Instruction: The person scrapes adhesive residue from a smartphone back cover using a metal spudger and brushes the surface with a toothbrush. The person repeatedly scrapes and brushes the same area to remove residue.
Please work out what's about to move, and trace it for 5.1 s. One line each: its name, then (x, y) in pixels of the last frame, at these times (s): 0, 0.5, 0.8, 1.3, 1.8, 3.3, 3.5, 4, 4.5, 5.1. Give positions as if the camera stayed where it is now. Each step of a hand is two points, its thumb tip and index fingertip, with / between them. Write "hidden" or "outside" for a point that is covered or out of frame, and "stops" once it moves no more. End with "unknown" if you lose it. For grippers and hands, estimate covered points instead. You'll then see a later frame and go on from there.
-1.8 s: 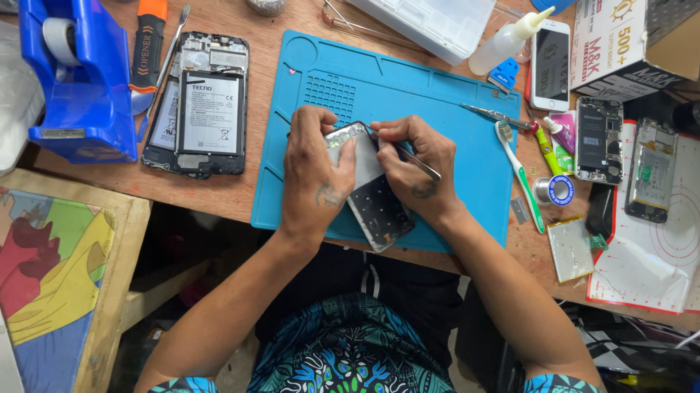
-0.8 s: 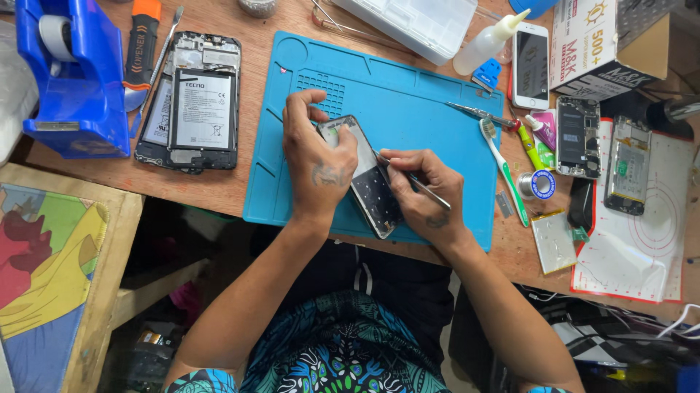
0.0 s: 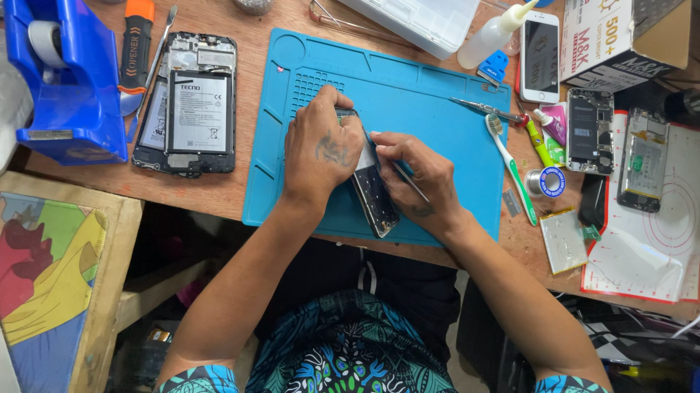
thin metal spudger: (401, 172) (399, 174) (392, 165) (395, 164) (407, 188) (404, 181) (403, 181) stops
right hand: (380, 155)/(383, 148) (377, 157)/(381, 153) (373, 151)/(375, 143) (378, 153)/(380, 146) (387, 172)/(391, 167) (385, 167)/(388, 161) (384, 168)/(386, 163) (384, 168)/(386, 165) (381, 167)/(384, 163) (378, 164)/(381, 158)

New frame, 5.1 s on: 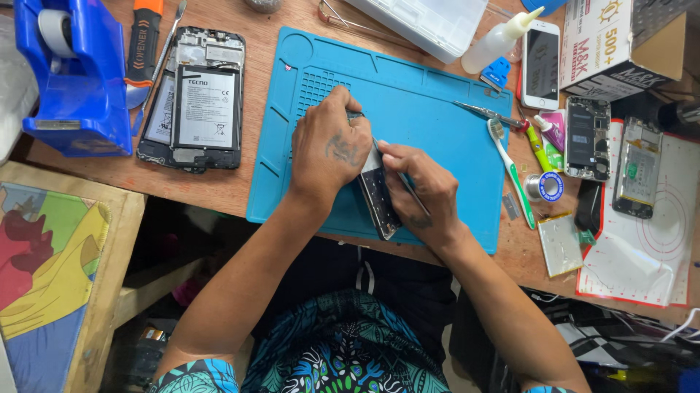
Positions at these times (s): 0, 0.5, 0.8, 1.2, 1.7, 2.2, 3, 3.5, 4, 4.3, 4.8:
thin metal spudger: (404, 180) (398, 161) (410, 201) (410, 203) (403, 185) (412, 203) (421, 209) (420, 210) (420, 208) stops
right hand: (384, 162)/(387, 157) (380, 150)/(383, 143) (393, 187)/(397, 181) (391, 183)/(395, 178) (386, 171)/(390, 164) (395, 190)/(400, 184) (399, 196)/(403, 194) (398, 196)/(405, 194) (398, 194)/(401, 190) (398, 193)/(402, 189) (395, 188)/(401, 185)

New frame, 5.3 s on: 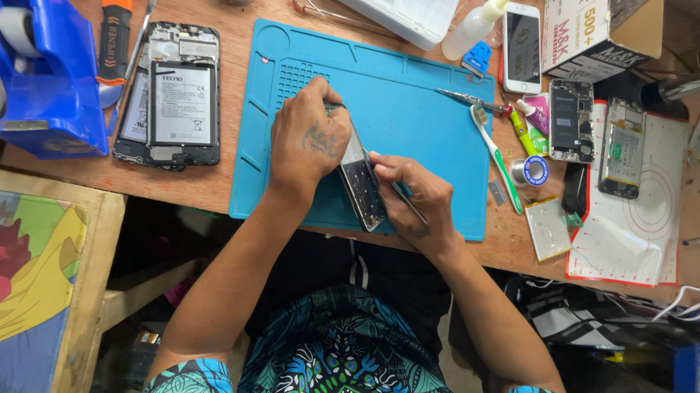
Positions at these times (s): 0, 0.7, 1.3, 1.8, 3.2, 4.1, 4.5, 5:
thin metal spudger: (397, 189) (399, 198) (406, 219) (411, 216) (412, 223) stops
right hand: (379, 177)/(384, 171) (381, 186)/(385, 182) (387, 199)/(391, 198) (389, 202)/(394, 199) (392, 209)/(396, 207) stops

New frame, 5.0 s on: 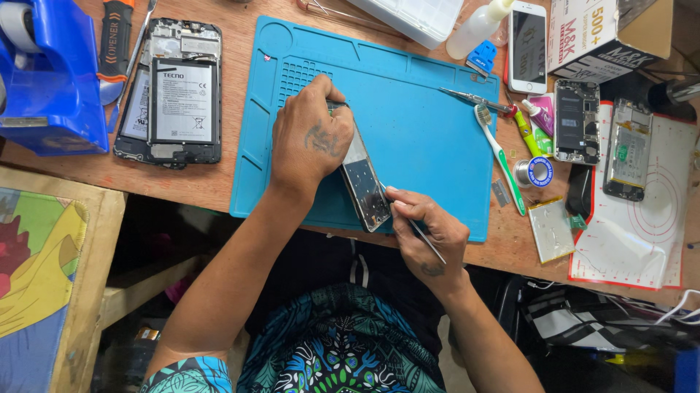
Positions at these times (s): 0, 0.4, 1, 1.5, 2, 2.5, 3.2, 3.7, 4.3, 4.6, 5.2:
thin metal spudger: (413, 225) (414, 225) (411, 222) (415, 238) (418, 239) (415, 232) (422, 239) (427, 254) stops
right hand: (392, 209)/(396, 205) (391, 208)/(396, 205) (389, 205)/(394, 204) (395, 219)/(401, 218) (396, 221)/(401, 220) (395, 213)/(399, 214) (398, 215)/(403, 216) (405, 236)/(410, 236) stops

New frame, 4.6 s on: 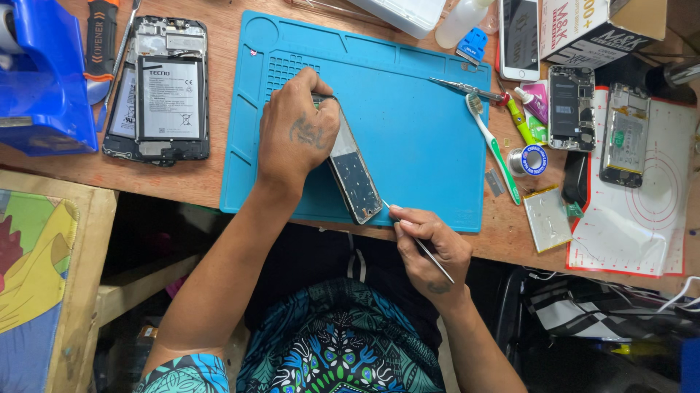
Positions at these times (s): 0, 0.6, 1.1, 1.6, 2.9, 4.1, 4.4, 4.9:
thin metal spudger: (418, 242) (417, 244) (410, 237) (411, 241) (400, 214) (391, 188) (398, 200) (391, 177)
right hand: (395, 225)/(402, 226) (394, 225)/(399, 226) (389, 217)/(394, 218) (391, 218)/(396, 218) (383, 201)/(387, 198) (374, 175)/(378, 171) (374, 182)/(379, 181) (369, 163)/(373, 159)

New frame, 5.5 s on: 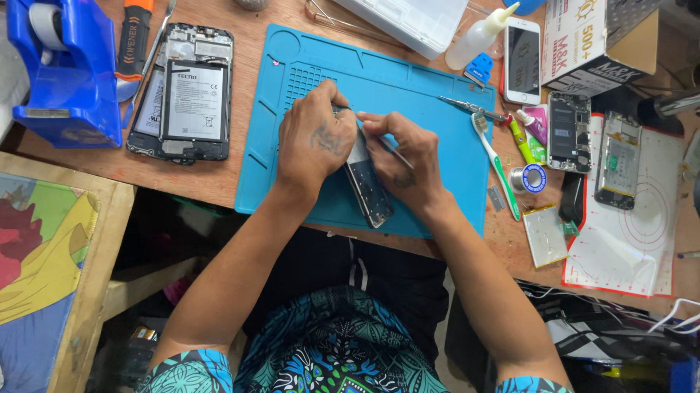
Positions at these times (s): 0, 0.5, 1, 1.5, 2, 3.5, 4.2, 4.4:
black and silver phone cover: (360, 166) (358, 163) (351, 162) (344, 165) (349, 168) (347, 168) (260, 130) (227, 130)
thin metal spudger: (384, 142) (403, 137) (473, 178) stops
green and white toothbrush: (497, 165) (497, 165) (497, 165) (497, 165) (504, 163) (395, 156) (430, 217) (383, 260)
left hand: (342, 112)/(341, 105) (338, 115)/(340, 111) (333, 111)/(337, 100) (321, 109)/(331, 107) (326, 113)/(331, 111) (322, 110)/(326, 107) (216, 76)/(228, 63) (177, 69)/(187, 49)
right hand: (369, 134)/(375, 129) (374, 127)/(379, 122) (494, 183)/(510, 164) (524, 181)/(548, 180) (503, 186)/(519, 183) (405, 186)/(392, 152) (428, 255)/(423, 220) (417, 268)/(411, 236)

